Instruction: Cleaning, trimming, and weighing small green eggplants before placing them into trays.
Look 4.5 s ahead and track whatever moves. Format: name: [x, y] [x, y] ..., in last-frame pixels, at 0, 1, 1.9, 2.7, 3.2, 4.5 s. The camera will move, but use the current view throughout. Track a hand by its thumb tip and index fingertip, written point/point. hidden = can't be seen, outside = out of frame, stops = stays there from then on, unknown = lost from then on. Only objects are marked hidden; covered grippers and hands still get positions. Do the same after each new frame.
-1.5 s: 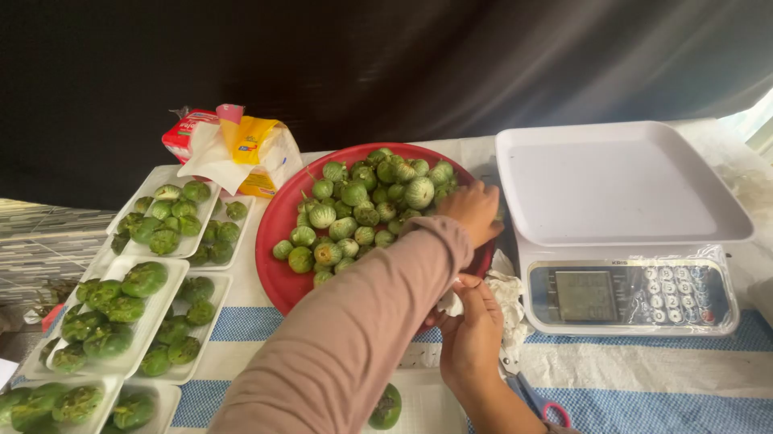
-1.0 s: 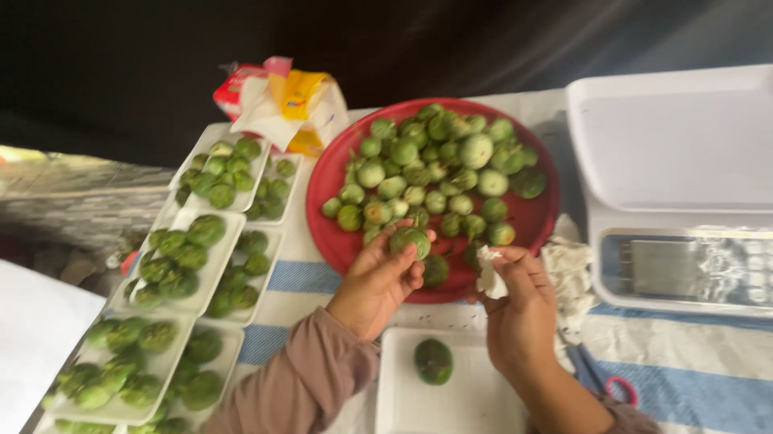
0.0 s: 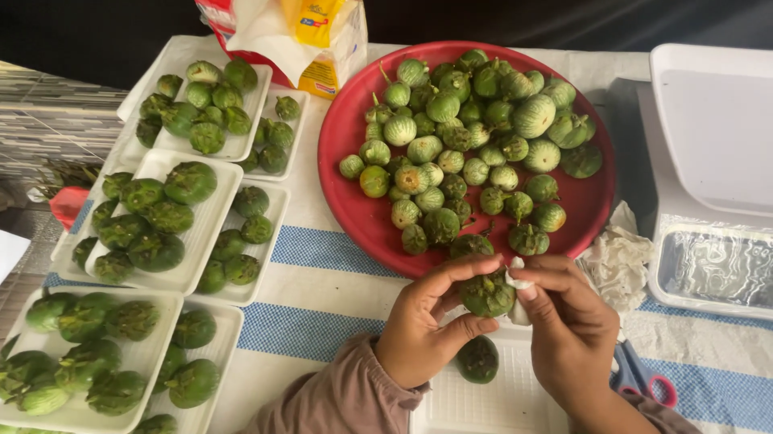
green eggplant with leafy cap: [487, 292] [492, 275] [472, 285] [469, 291] [466, 298] [480, 286]
small crumpled white tissue: [518, 278] [524, 275] [492, 289] [492, 282] [482, 282] [510, 279]
left hand: [498, 324]/[494, 263] [488, 302]/[483, 246] [493, 311]/[484, 250] [497, 323]/[475, 252] [493, 322]/[478, 268] [475, 304]/[478, 258]
right hand: [523, 286]/[515, 277] [528, 288]/[523, 277] [517, 292]/[489, 291] [515, 286]/[489, 286] [502, 296]/[481, 286] [515, 289]/[505, 284]

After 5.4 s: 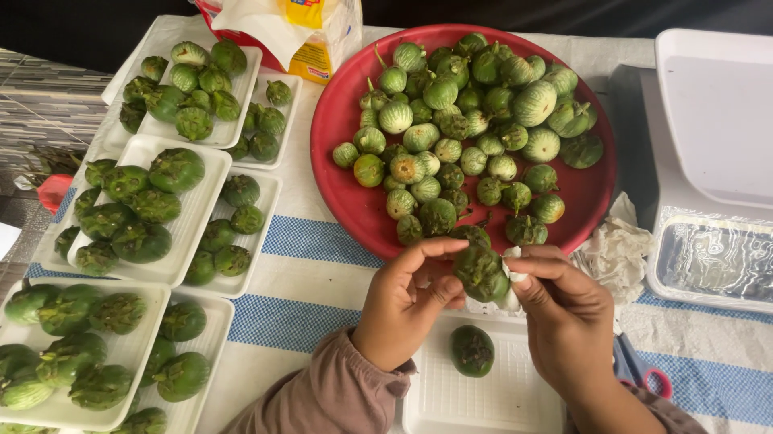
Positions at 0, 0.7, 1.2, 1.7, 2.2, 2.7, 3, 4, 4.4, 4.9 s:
green eggplant with leafy cap: [481, 272] [477, 286] [474, 271] [465, 284] [472, 286] [472, 263] [465, 278] [483, 286] [491, 297] [473, 273]
small crumpled white tissue: [513, 266] [505, 270] [504, 273] [493, 271] [497, 276] [504, 272] [491, 278] [507, 266] [506, 269] [510, 284]
left hand: [463, 280]/[465, 246] [489, 311]/[486, 247] [483, 311]/[471, 243] [486, 308]/[471, 258] [488, 309]/[483, 263] [473, 293]/[467, 234] [496, 319]/[471, 246] [493, 320]/[483, 257] [493, 322]/[499, 275] [479, 307]/[465, 243]
right hand: [516, 283]/[515, 263] [506, 281]/[502, 268] [506, 284]/[506, 267] [508, 276]/[485, 270] [504, 281]/[493, 271] [510, 282]/[503, 269] [498, 283]/[488, 276] [509, 284]/[508, 266] [514, 283]/[505, 262] [517, 257]/[495, 266]

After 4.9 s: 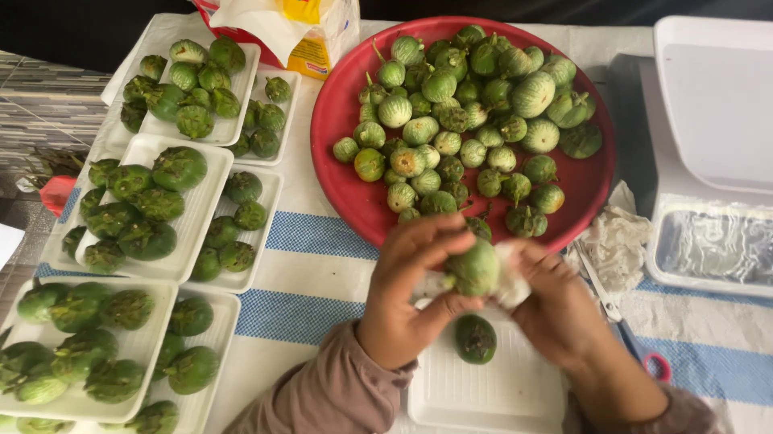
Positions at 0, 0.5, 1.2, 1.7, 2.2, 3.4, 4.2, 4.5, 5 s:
green eggplant with leafy cap: [472, 266] [422, 233] [429, 229] [453, 258] [477, 280] [516, 347] [511, 351] stops
small crumpled white tissue: [508, 277] [587, 318] [587, 318] [587, 318] [587, 318] [587, 318] [587, 318] [696, 291] [554, 251]
blue and pink scissors: [618, 323] [618, 323] [646, 355] [576, 358] [530, 335] [640, 334] [632, 324] [659, 336] [659, 336]
left hand: [479, 299]/[464, 238] [436, 258]/[423, 208] [444, 265]/[430, 211] [481, 300]/[456, 243] [504, 322]/[488, 257] [528, 412]/[533, 341] [510, 393]/[529, 348] [543, 406]/[552, 349] [493, 209]/[485, 205]
right hand: [515, 251]/[493, 261] [646, 342]/[638, 349] [669, 390]/[656, 365] [553, 407]/[551, 341] [518, 388]/[510, 334] [640, 382]/[669, 377] [668, 377]/[666, 358] [685, 309]/[688, 273] [561, 272]/[553, 238]

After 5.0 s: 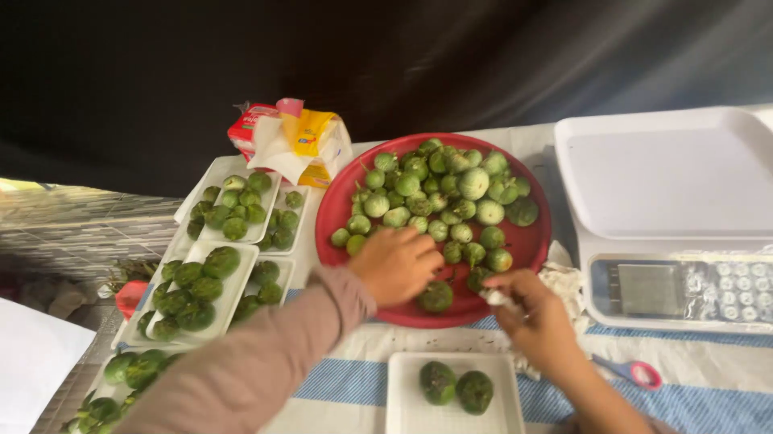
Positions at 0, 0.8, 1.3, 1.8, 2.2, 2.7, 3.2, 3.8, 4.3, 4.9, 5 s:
round green eggplant: [502, 189] [509, 199] [459, 225] [426, 279] [412, 302] [418, 313] [421, 318] [417, 311] [408, 298] [418, 307] [411, 307]
small crumpled white tissue: [496, 297] [486, 311] [487, 295] [460, 253] [413, 290] [428, 299] [424, 300] [444, 300] [428, 300] stops
left hand: [435, 265]/[430, 263] [498, 213]/[517, 188] [477, 239]/[459, 207] [424, 298]/[429, 260] [410, 329]/[415, 288] [419, 334]/[414, 295] [430, 339]/[413, 294] [419, 336]/[409, 273] [402, 320]/[404, 271] [413, 318]/[418, 286] [396, 321]/[415, 283]
right hand: [500, 312]/[486, 284] [503, 317]/[489, 310] [488, 301]/[486, 296] [486, 268]/[478, 240] [430, 311]/[419, 301] [452, 324]/[470, 280] [450, 312]/[443, 299] [467, 306]/[458, 292] [447, 311]/[446, 297] [442, 307]/[435, 303] [447, 308]/[441, 305]

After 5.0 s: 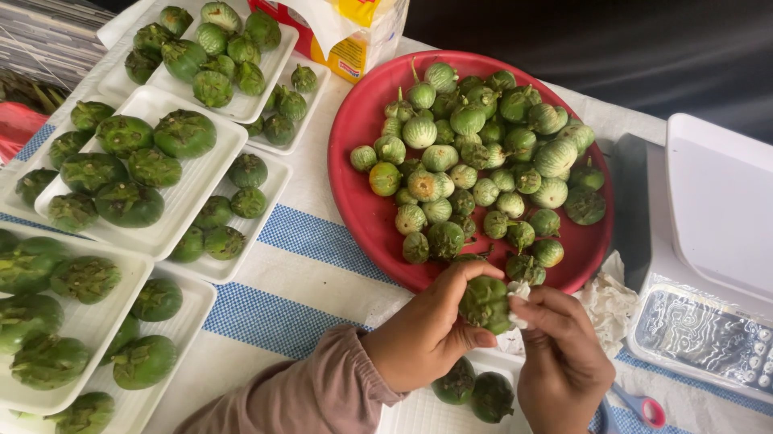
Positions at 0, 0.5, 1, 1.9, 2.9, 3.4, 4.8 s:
round green eggplant: [487, 304] [496, 291] [489, 300] [492, 301] [500, 311] [496, 309] [490, 307]
left hand: [496, 336]/[499, 273] [493, 319]/[496, 254] [506, 336]/[498, 266] [493, 331]/[508, 255] [510, 355]/[509, 284] [500, 338]/[490, 270] [505, 343]/[502, 269]
right hand: [520, 313]/[515, 307] [528, 309]/[534, 286] [523, 306]/[518, 299] [524, 306]/[523, 298] [532, 314]/[534, 300] [530, 304]/[528, 287] [519, 310]/[523, 296]

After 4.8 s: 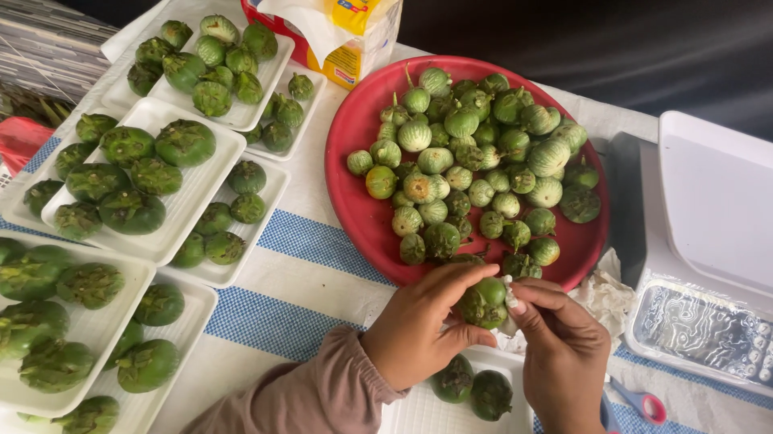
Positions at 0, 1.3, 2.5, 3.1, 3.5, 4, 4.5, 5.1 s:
round green eggplant: [483, 303] [491, 306] [485, 305] [476, 289] [473, 299] [486, 312] [473, 296] [500, 299]
small crumpled white tissue: [510, 299] [514, 287] [501, 297] [503, 298] [491, 293] [501, 279] [484, 271] [466, 295]
left hand: [498, 337]/[494, 265] [501, 343]/[499, 275] [488, 330]/[489, 259] [495, 334]/[483, 261] [494, 334]/[485, 265] [501, 358]/[492, 255] [497, 335]/[489, 261] [480, 310]/[488, 266]
right hand: [513, 307]/[517, 293] [525, 301]/[523, 285] [514, 305]/[502, 303] [502, 309]/[504, 302] [506, 312]/[487, 308] [518, 307]/[511, 281] [511, 311]/[504, 266] [489, 341]/[514, 282]

